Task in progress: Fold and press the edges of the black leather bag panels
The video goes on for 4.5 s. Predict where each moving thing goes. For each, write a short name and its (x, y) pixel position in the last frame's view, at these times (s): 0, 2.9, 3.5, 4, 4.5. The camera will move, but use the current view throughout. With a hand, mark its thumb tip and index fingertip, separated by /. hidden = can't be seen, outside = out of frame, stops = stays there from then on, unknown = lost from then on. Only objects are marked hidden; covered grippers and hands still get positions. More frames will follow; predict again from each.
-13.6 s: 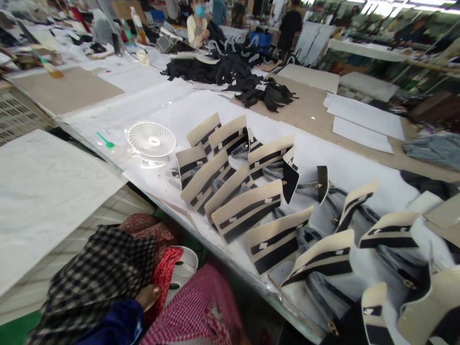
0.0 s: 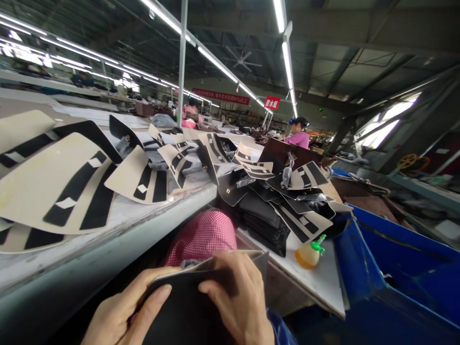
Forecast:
black leather bag panel with beige backing: (193, 305) (216, 295) (230, 292) (224, 280) (228, 289)
right hand: (198, 286)/(212, 257) (266, 255)/(267, 266) (272, 252)/(277, 266) (263, 249)/(268, 266) (265, 252)/(269, 262)

